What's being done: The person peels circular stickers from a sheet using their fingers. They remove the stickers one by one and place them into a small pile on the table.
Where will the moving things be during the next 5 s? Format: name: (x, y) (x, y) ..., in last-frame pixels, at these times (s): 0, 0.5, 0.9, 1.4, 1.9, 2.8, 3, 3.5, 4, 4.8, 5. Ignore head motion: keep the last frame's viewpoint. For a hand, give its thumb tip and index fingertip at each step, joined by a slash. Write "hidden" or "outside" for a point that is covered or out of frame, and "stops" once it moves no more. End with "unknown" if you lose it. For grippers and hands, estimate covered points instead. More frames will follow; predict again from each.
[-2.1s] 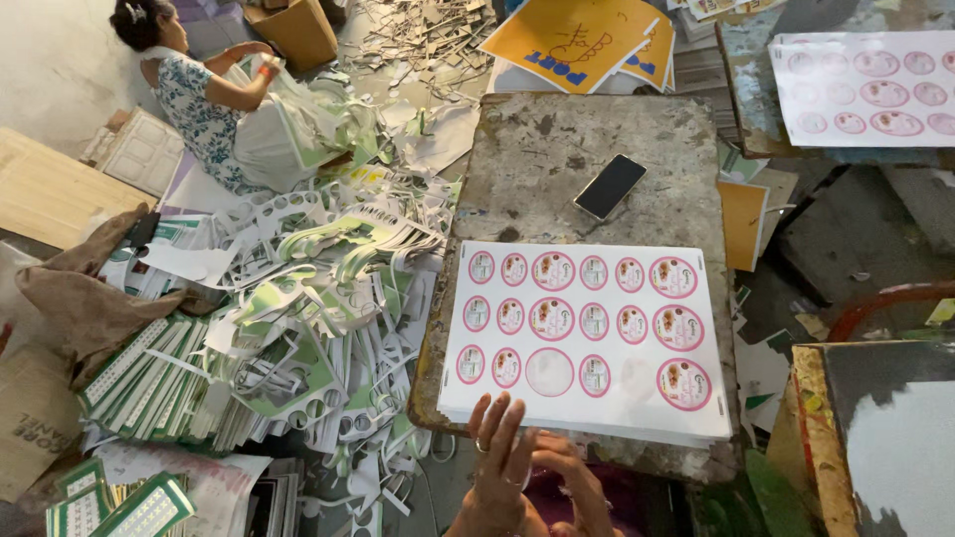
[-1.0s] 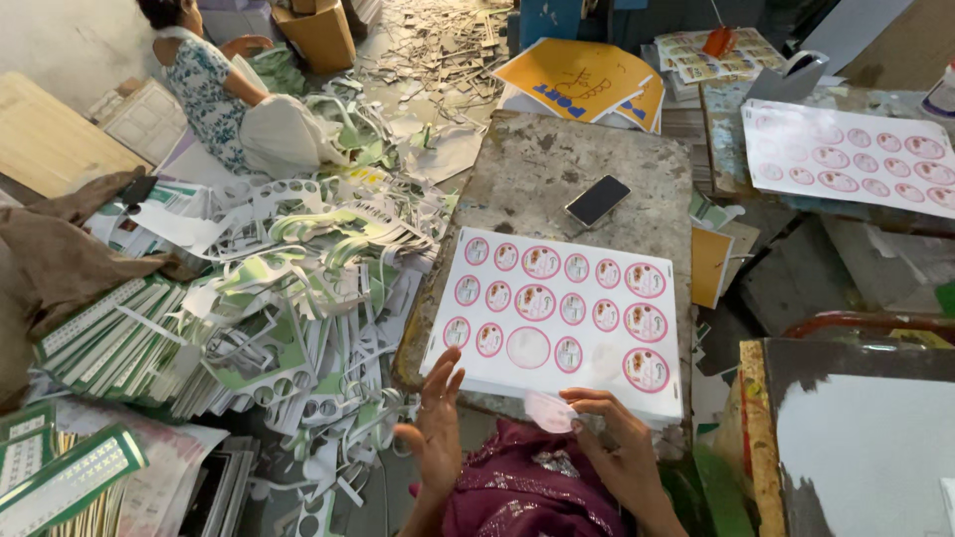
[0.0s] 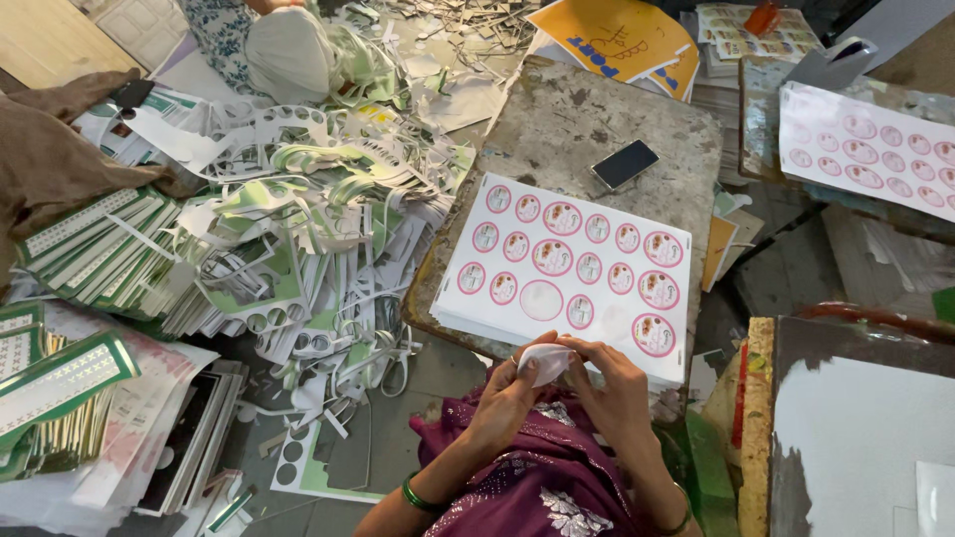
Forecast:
peeled round pink and white sticker: (545, 362) (552, 356) (550, 347) (577, 354) (567, 343) (565, 353) (566, 357) (565, 355) (573, 371) (576, 387) (558, 364)
left hand: (533, 360)/(554, 339) (536, 348)/(557, 334) (532, 341)/(552, 329) (575, 353)/(586, 328) (574, 341)/(580, 320) (567, 342)/(584, 335) (570, 346)/(585, 337) (571, 346)/(586, 331) (585, 366)/(602, 348) (582, 376)/(603, 357) (552, 351)/(571, 328)
right hand: (569, 358)/(567, 336) (582, 358)/(579, 340) (593, 352)/(600, 324) (596, 341)/(600, 332) (584, 347)/(582, 327) (585, 353)/(586, 342) (584, 356)/(585, 345) (588, 357)/(585, 341) (598, 373)/(598, 356) (600, 388)/(598, 380) (616, 380)/(613, 359)

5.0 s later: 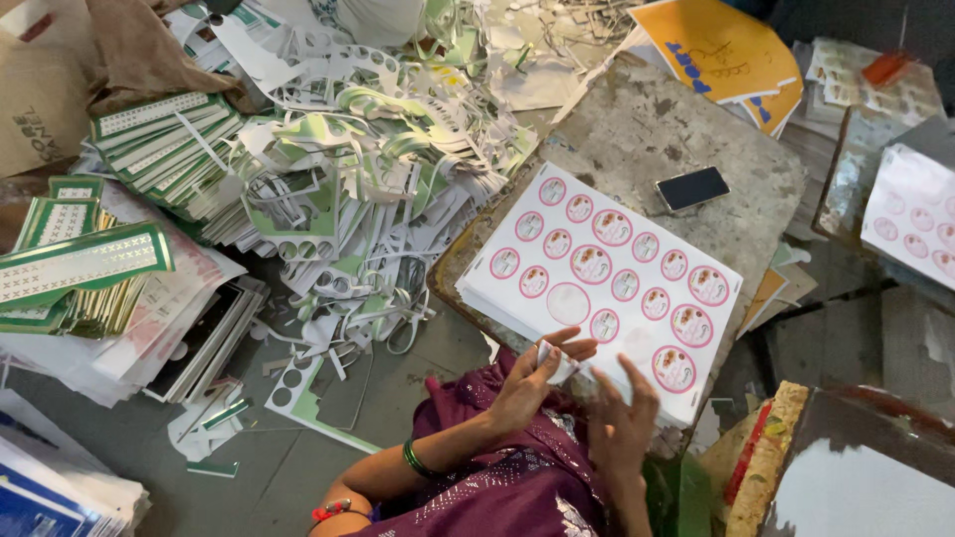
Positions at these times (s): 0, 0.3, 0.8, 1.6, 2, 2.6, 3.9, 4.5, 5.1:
peeled round pink and white sticker: (554, 361) (510, 344) (534, 357) (499, 349) (500, 350) (436, 279) (444, 279) (504, 348) hidden
pink sticker sheet with one blank corner spot: hidden hidden (820, 451) (823, 444) (796, 369) (618, 314) (596, 252) (609, 234) (609, 234)
left hand: (552, 347)/(578, 331) (510, 327)/(528, 313) (539, 342)/(561, 337) (506, 336)/(526, 333) (505, 334)/(525, 333) (442, 267)/(451, 258) (450, 269)/(455, 257) (476, 328)/(508, 312) (492, 304)/(535, 272)
right hand: (605, 393)/(609, 372) (790, 435)/(836, 459) (682, 398)/(743, 387) (783, 422)/(811, 424) (799, 387)/(788, 364) (537, 350)/(553, 305) (514, 266)/(529, 241) (520, 286)/(516, 235) (560, 307)/(552, 240)

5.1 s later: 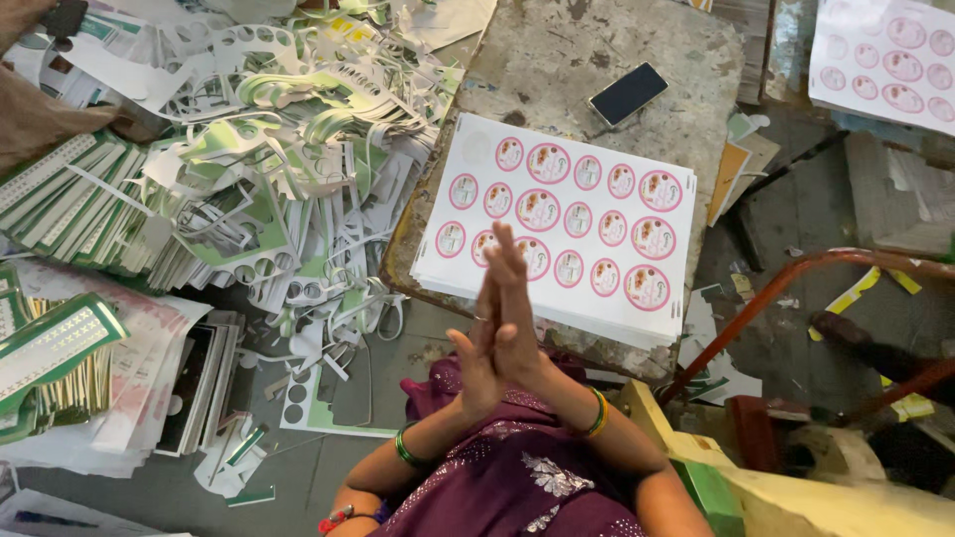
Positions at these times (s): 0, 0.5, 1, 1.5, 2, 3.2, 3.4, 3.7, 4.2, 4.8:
peeled round pink and white sticker: hidden hidden hidden (574, 352) (564, 360) (555, 405) (577, 408) (608, 404) stops
left hand: (445, 329)/(487, 273) (509, 357)/(538, 298) (515, 353)/(557, 301) (571, 362)/(576, 342) (563, 364)/(561, 354) (548, 398)/(544, 389) (565, 400)/(570, 395) (590, 408)/(602, 396) (577, 400)/(593, 398) (573, 396)/(598, 391)
right hand: (510, 328)/(487, 246) (562, 310)/(543, 247) (579, 328)/(580, 245) (642, 328)/(675, 262) (621, 336)/(647, 285) (622, 437)/(570, 353) (649, 434)/(600, 348) (706, 438)/(651, 349) (694, 444)/(638, 348) (703, 444)/(648, 354)

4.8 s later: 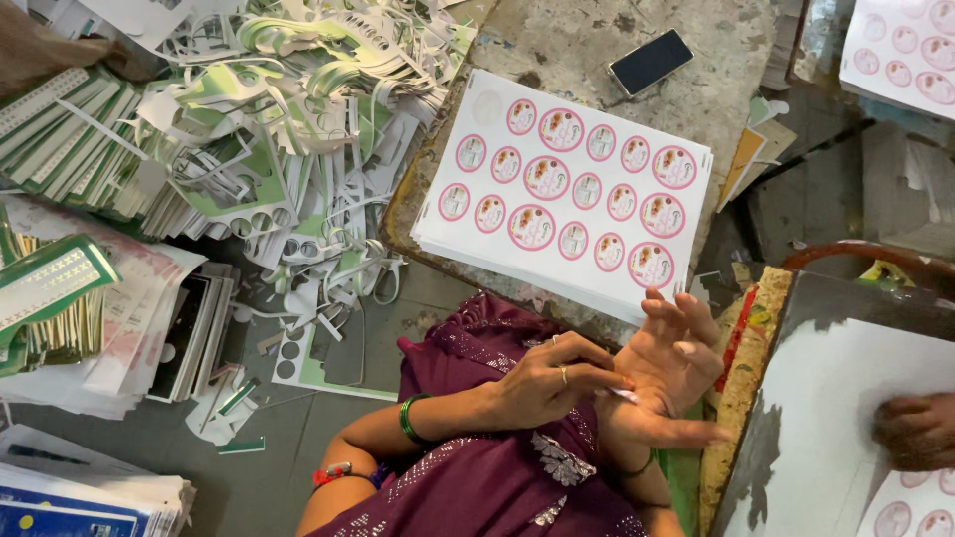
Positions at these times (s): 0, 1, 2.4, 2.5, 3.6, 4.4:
peeled round pink and white sticker: (624, 394) (574, 340) (575, 357) (577, 363) (585, 457) (587, 422)
left hand: (591, 385)/(619, 382) (551, 340)/(561, 331) (565, 357)/(568, 339) (565, 362)/(569, 347) (575, 440)/(568, 428) (566, 406)/(562, 409)
right hand: (729, 446)/(678, 348) (565, 355)/(580, 323) (568, 359)/(573, 343) (565, 367)/(574, 350) (557, 455)/(577, 448) (577, 433)/(565, 428)

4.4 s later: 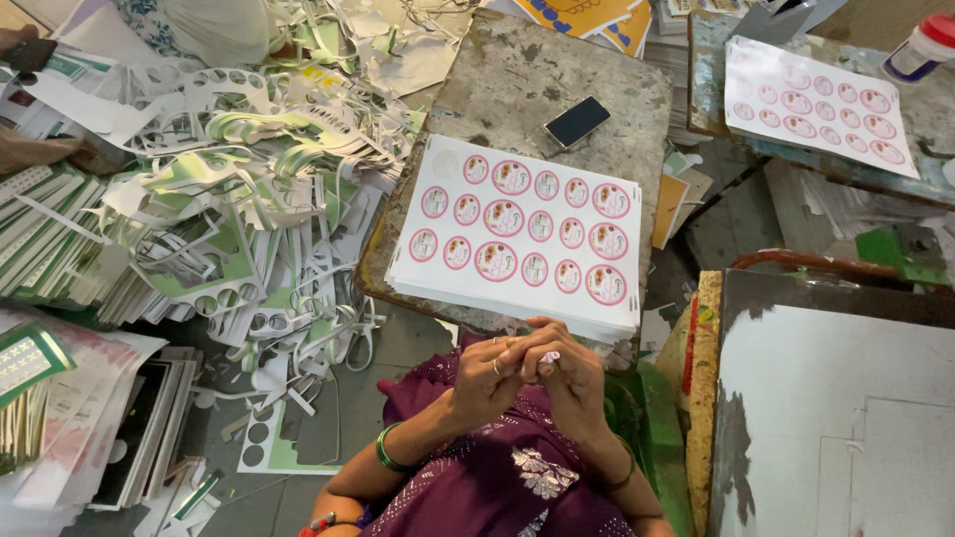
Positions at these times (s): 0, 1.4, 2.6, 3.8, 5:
peeled round pink and white sticker: (549, 358) (574, 359) hidden (496, 315) hidden
left hand: (532, 368)/(528, 369) (546, 376)/(550, 375) (532, 365)/(530, 382) (489, 316)/(484, 297) (480, 314)/(484, 315)
right hand: (542, 363)/(532, 374) (555, 367)/(525, 361) (543, 343)/(526, 361) (506, 321)/(503, 308) (477, 346)/(481, 344)

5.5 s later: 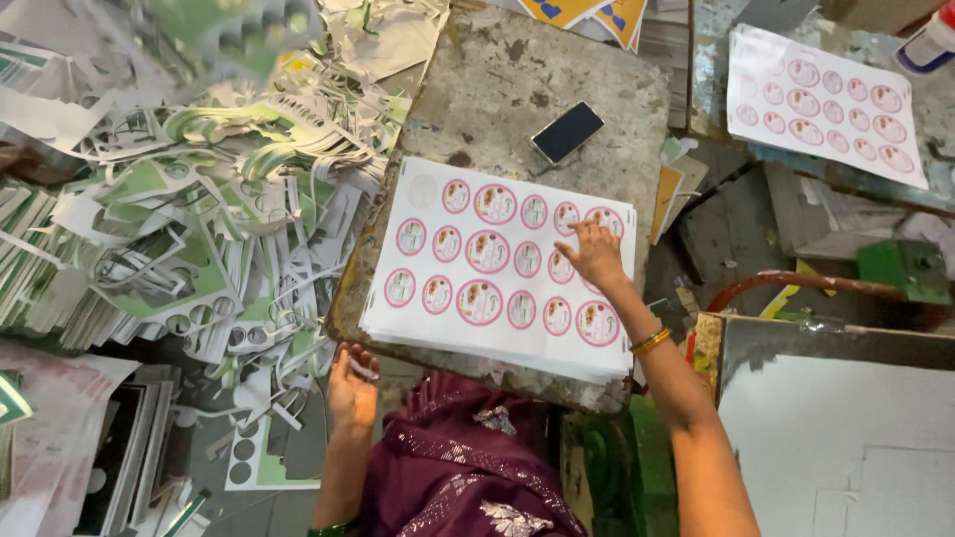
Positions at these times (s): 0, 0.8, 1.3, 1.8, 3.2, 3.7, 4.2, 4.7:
pink sticker sheet with one blank corner spot: (507, 257) (512, 259) (510, 264) (505, 271) (493, 271) (490, 257) (477, 272) (485, 257)
left hand: (342, 352)/(345, 343) (362, 332)/(357, 316) (362, 337)/(359, 322) (367, 330)/(365, 317) (376, 341)/(356, 314) (366, 317)/(351, 302) (358, 317)/(358, 308) (376, 319)/(370, 304)
right hand: (555, 247)/(570, 224) (550, 217)/(571, 192) (503, 224)/(529, 185) (586, 342)/(640, 324) (620, 378)/(621, 383) (624, 355)/(645, 329) (428, 360)/(434, 320) (415, 352)/(415, 316)

